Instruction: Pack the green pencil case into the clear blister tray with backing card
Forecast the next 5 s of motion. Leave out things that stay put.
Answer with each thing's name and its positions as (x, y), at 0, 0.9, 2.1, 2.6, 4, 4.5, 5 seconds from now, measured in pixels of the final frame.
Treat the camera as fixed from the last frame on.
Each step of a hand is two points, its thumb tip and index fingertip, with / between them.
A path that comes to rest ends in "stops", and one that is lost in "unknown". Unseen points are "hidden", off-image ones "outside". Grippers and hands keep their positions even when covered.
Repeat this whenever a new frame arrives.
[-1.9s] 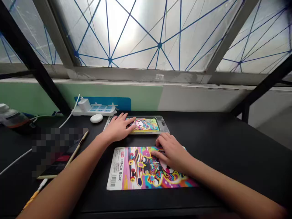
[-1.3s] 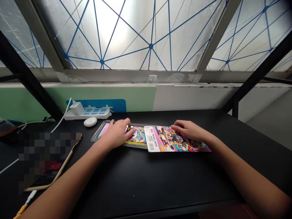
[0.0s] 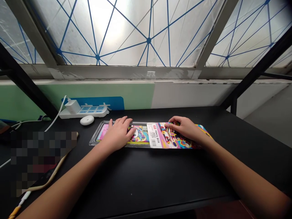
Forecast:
green pencil case with cartoon lids: (128, 134) (141, 136) (142, 129) (138, 132) hidden hidden hidden
clear plastic blister tray: (127, 136) (141, 137) (142, 130) (139, 134) hidden (136, 130) (135, 130)
colorful printed backing card: (179, 136) (171, 136) (142, 137) (139, 142) (139, 130) (144, 128) (157, 128)
left hand: (134, 128)/(133, 122) (109, 107)/(121, 111) (143, 140)/(135, 135) (135, 141)/(135, 125) (143, 142)/(138, 130) (140, 142)/(134, 119) (135, 129)/(132, 116)
right hand: (165, 124)/(169, 126) (156, 130)/(156, 122) (158, 134)/(155, 135) (152, 137)/(149, 128) (145, 145)/(139, 130) (155, 145)/(148, 131) (141, 150)/(136, 128)

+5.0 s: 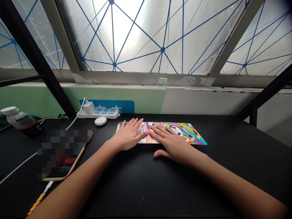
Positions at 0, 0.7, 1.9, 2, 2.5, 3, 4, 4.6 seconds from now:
green pencil case with cartoon lids: hidden (137, 131) (144, 131) (146, 131) (144, 131) (146, 130) (151, 159) (153, 159)
colorful printed backing card: (168, 133) (180, 134) (151, 157) (151, 156) (149, 149) stops
left hand: (147, 132)/(143, 119) (150, 135)/(149, 123) (147, 131)/(148, 128) (147, 131)/(148, 127) (139, 123)/(136, 123) (141, 125)/(138, 124) (129, 171)/(122, 144) (126, 169)/(112, 141)
right hand: (153, 154)/(148, 131) (157, 144)/(149, 131) (122, 173)/(118, 155) (122, 172)/(119, 157) (153, 127)/(155, 125) (154, 133)/(157, 124) (173, 174)/(169, 154) (189, 153)/(182, 140)

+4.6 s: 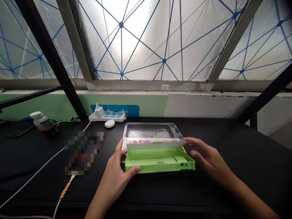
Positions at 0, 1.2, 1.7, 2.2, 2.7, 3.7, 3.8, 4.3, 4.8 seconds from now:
green pencil case with cartoon lids: (158, 157) (157, 159) (158, 154) (158, 163) (158, 157) (151, 130) (150, 132) (149, 131) (139, 128)
clear plastic blister tray: (152, 132) (152, 132) (152, 132) (152, 132) (152, 132) (152, 132) (152, 132) (152, 132) (139, 129)
left hand: (136, 165)/(122, 142) (135, 167)/(126, 142) (137, 163)/(131, 141) (132, 161)/(133, 147) (120, 155)/(124, 145) (138, 136)/(131, 128) (139, 135)/(133, 128) (151, 129)/(145, 121) (140, 127)/(136, 120)
right hand: (189, 152)/(183, 142) (156, 152)/(155, 148) (163, 143)/(159, 144) (179, 208)/(170, 191) (187, 164)/(182, 152) (169, 137)/(166, 127) (168, 139)/(164, 130) (152, 173)/(145, 151) (160, 148)/(161, 143)

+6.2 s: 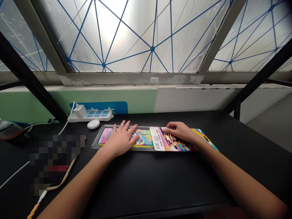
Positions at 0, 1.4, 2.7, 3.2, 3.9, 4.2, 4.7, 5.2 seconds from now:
green pencil case with cartoon lids: (130, 137) (147, 142) (146, 126) (138, 137) (143, 133) (145, 131) hidden hidden
clear plastic blister tray: (130, 139) (148, 143) (146, 127) (138, 139) (143, 133) (144, 131) hidden hidden
colorful printed backing card: (181, 139) (186, 144) (145, 138) (138, 148) (141, 132) (141, 128) (138, 136) (138, 137)
left hand: (139, 136)/(137, 126) (127, 116)/(131, 117) (140, 132)/(134, 129) (145, 144)/(137, 134) (146, 145)/(147, 125) (140, 137)/(136, 126) (144, 145)/(139, 138) (143, 150)/(139, 125)
right hand: (163, 130)/(167, 132) (165, 133)/(168, 132) (157, 134)/(162, 129) (152, 149)/(148, 149) (155, 138)/(156, 120) (154, 137)/(156, 129) (149, 146)/(147, 136) (147, 154)/(141, 134)

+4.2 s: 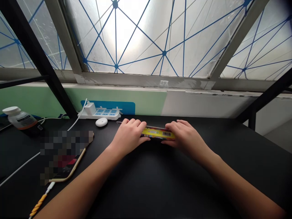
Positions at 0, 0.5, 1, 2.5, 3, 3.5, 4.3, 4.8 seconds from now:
green pencil case with cartoon lids: (153, 132) hidden hidden (144, 133) (147, 133) (148, 133) (149, 126) (152, 161)
clear plastic blister tray: (153, 132) hidden hidden (146, 133) (149, 133) (148, 131) stops
colorful printed backing card: (153, 127) (149, 136) (149, 136) hidden (157, 158) (153, 155) stops
left hand: (149, 137)/(145, 126) (153, 146)/(147, 138) (151, 151)/(147, 126) (141, 129)/(138, 121) (142, 129)/(140, 122) (150, 142)/(144, 124) (137, 127)/(136, 120) (134, 183)/(129, 148)
right hand: (163, 139)/(165, 131) (157, 148)/(155, 137) (155, 156)/(149, 134) unknown

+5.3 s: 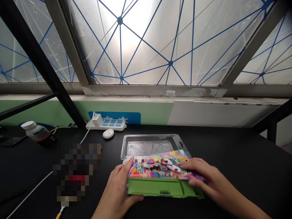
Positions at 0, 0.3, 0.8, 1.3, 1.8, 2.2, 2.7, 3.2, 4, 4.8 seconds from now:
green pencil case with cartoon lids: (164, 179) (165, 176) (163, 177) (163, 179) (155, 176) (156, 174) (158, 186) (159, 175) (151, 145) (146, 144)
colorful printed backing card: (161, 161) (161, 161) (161, 161) (161, 161) (161, 161) (161, 161) (161, 161) (161, 161) (161, 161) (169, 186)
left hand: (135, 193)/(132, 158) (137, 193)/(130, 155) (141, 190)/(133, 164) (137, 182)/(135, 176) (142, 195)/(130, 159) (140, 195)/(131, 160) (136, 194)/(129, 162) (123, 183)/(127, 158) (141, 151)/(132, 137) (145, 145)/(140, 133)
right hand: (188, 179)/(180, 168) (185, 155)/(185, 159) (190, 178)/(184, 167) (192, 180)/(188, 170) (157, 170)/(158, 167) (156, 167)/(156, 161) outside/(178, 180) (192, 178)/(186, 161) (170, 152)/(168, 142) (159, 191)/(158, 175)

